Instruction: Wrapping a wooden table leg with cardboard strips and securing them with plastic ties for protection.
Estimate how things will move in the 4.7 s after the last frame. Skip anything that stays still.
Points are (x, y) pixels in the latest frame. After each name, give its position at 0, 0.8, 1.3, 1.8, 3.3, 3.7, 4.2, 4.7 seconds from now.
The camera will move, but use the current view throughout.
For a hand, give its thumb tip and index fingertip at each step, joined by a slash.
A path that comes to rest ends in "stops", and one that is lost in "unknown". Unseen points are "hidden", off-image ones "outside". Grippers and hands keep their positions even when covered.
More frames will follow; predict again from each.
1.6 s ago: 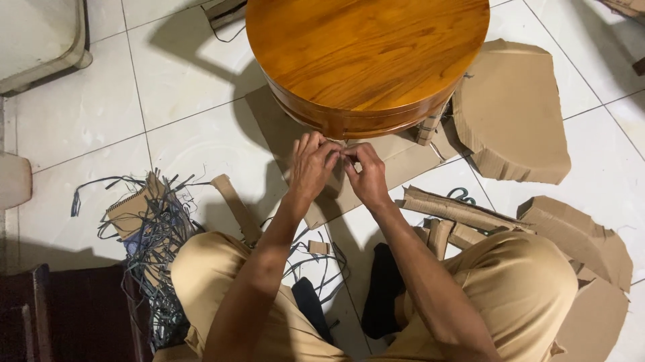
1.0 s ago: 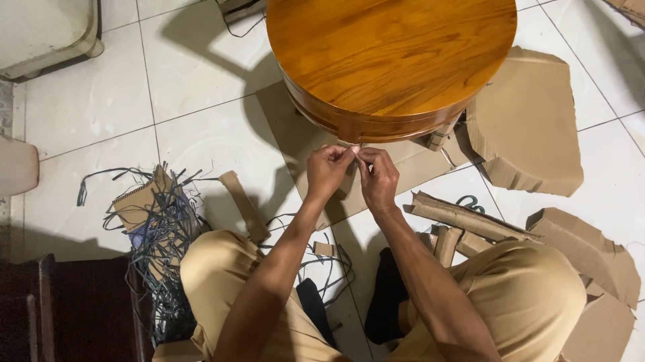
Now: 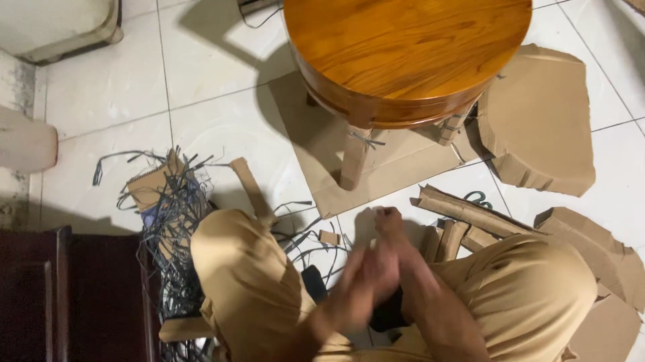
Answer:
dark plastic tie: hidden (284, 200) (300, 204) (297, 185) (355, 145) (356, 164) (360, 179) (368, 174)
folded cardboard strip: (252, 190) (252, 190) (252, 191) (280, 178) stops
left hand: (373, 203)/(377, 212) (227, 200)/(240, 192) (296, 220)/(293, 208) (277, 190)/(296, 184) (337, 135)/(340, 139) (347, 162)/(347, 158) (358, 187)/(360, 183) (363, 172)/(368, 169)
right hand: (378, 209)/(383, 210) (340, 216)/(336, 215) (329, 216)/(326, 216) (295, 208)/(290, 208) (387, 150)/(382, 149) (380, 175)/(373, 164) (373, 172)/(368, 169) (368, 176)/(361, 168)

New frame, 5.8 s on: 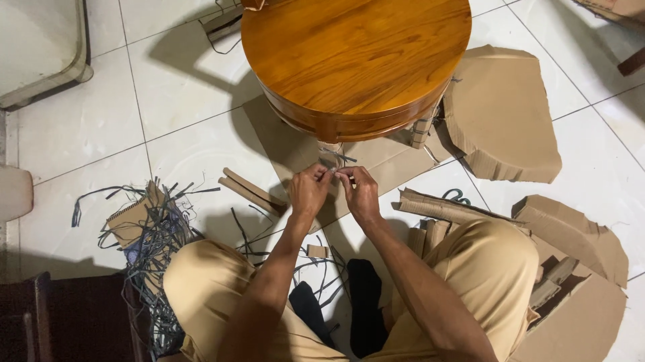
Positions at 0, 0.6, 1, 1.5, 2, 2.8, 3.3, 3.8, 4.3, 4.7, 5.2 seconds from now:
dark plastic tie: (335, 172) (334, 163) (340, 162) (349, 161) (339, 164) (338, 167) (337, 167) stops
left hand: (330, 174)/(326, 174) (304, 162)/(309, 166) (300, 159)/(304, 164) (337, 164)/(335, 163) (332, 167)/(332, 166) (335, 168)/(333, 164) (334, 168)/(333, 165) (335, 168)/(335, 166) (334, 168)/(335, 167) (333, 166)/(333, 165) (324, 165)/(331, 163)
right hand: (339, 174)/(340, 174) (357, 166)/(358, 169) (363, 158)/(362, 163) (369, 160)/(373, 159) (340, 164)/(347, 164) (343, 173)/(345, 168) (344, 170)/(340, 171) (338, 161)/(338, 163) stops

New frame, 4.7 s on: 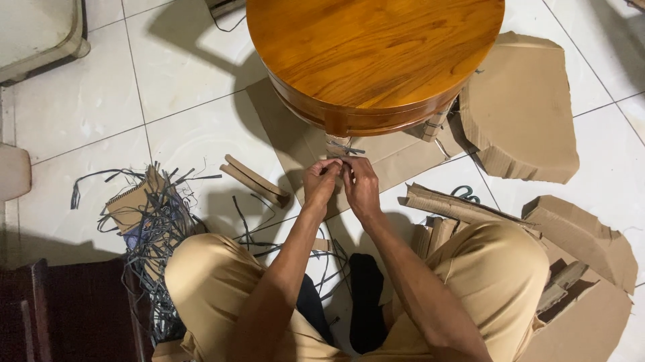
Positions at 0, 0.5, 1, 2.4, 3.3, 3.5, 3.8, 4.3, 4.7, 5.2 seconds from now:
dark plastic tie: (342, 162) (340, 163) (343, 161) (354, 156) stops
dark plastic tie: hidden hidden hidden (244, 226) (393, 163) (369, 160) (350, 158) (339, 171) (342, 182) (345, 186)
left hand: (340, 164)/(340, 162) (331, 162)/(338, 160) (336, 163)/(337, 161) (268, 240)/(259, 239) (322, 201)/(327, 192) (319, 173)/(320, 154) (330, 159)/(330, 160) (322, 176)/(325, 175) (326, 192)/(329, 190) (346, 194)/(346, 194)
right hand: (344, 166)/(340, 161) (345, 164)/(342, 161) (351, 159)/(348, 162) (345, 211)/(343, 211) (391, 172)/(386, 170) (374, 157)/(367, 151) (369, 160)/(362, 155) (359, 177)/(350, 173) (352, 181)/(348, 178) (344, 189)/(337, 181)

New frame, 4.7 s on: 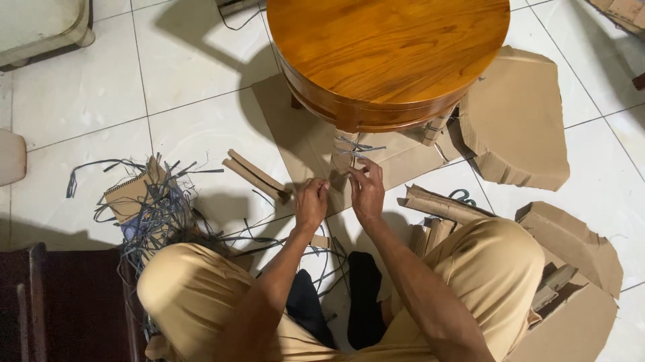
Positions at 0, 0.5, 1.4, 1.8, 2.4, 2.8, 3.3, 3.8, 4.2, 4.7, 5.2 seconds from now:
dark plastic tie: (341, 176) (343, 180) (345, 169) (348, 164) (353, 160) (354, 164) (349, 168) stops
left hand: (325, 185)/(327, 184) (344, 187)/(345, 187) (340, 167)/(341, 183) (321, 164)/(322, 169) (341, 163)/(339, 165) (343, 168)/(343, 168) (343, 168)/(345, 170) (342, 167)/(344, 168) stops
right hand: (351, 175)/(347, 172) (343, 182)/(337, 174) (349, 175)/(346, 170) (374, 160)/(367, 163) (374, 155)/(370, 159) (370, 166)/(372, 168) (356, 166)/(357, 166) (349, 175)/(345, 175) (349, 175)/(347, 173) (349, 172)/(350, 170) (349, 167)/(347, 169)

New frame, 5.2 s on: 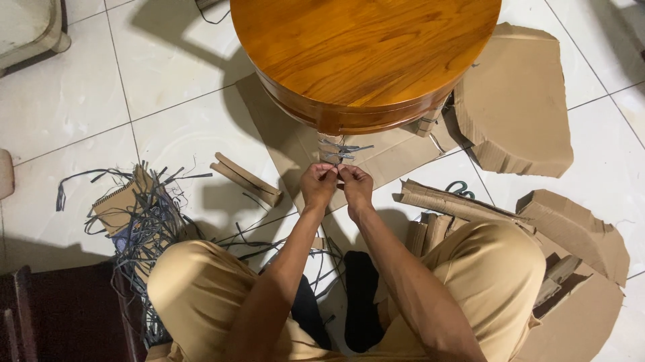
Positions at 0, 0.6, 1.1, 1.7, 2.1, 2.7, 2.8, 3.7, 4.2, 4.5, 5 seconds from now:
dark plastic tie: (337, 168) (339, 167) (339, 164) (340, 155) stops
dark plastic tie: hidden hidden hidden hidden (238, 225) (241, 219) (241, 219) (241, 217) (242, 215) (276, 216) (302, 216)
left hand: (335, 169)/(331, 166) (335, 169)/(333, 168) (326, 165)/(326, 164) (291, 217)/(285, 210) (249, 233)/(241, 233) (251, 222)/(248, 218) (252, 221)/(249, 216) (269, 222)/(257, 213) (260, 217)/(245, 212) (279, 192)/(273, 181) (266, 175)/(266, 162)
right hand: (340, 166)/(338, 168) (339, 164)/(340, 167) (352, 162)/(352, 164) (340, 204)/(343, 204) (326, 209)/(327, 208) (328, 209)/(327, 208) (328, 209)/(328, 208) (327, 213)/(326, 212) (329, 215)/(329, 215) (316, 194)/(311, 191) (311, 186)/(304, 188)

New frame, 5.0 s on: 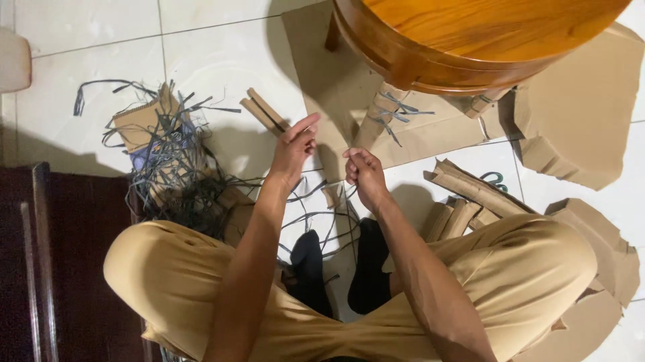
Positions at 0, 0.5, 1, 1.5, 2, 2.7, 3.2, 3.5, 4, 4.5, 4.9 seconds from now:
dark plastic tie: (338, 183) (399, 169) (381, 131) (373, 159) (374, 154) (377, 147) (386, 150) (386, 141) stops
left hand: (315, 130)/(316, 117) (354, 129)/(367, 104) (367, 122)/(365, 121) (349, 144)/(351, 145) (356, 163)/(357, 165) (370, 147)/(373, 145) (379, 147)/(376, 158) (370, 138)/(370, 145) (354, 133)/(355, 134) (373, 137)/(373, 138) (380, 142)/(376, 142)
right hand: (354, 153)/(347, 154) (403, 142)/(398, 136) (401, 139)/(398, 140) (388, 157)/(386, 143) (388, 149)/(386, 146) (382, 157)/(377, 153) (389, 155)/(389, 154) (404, 144)/(400, 147) (415, 137)/(411, 142) (396, 150)/(395, 139) (393, 142)/(392, 145)

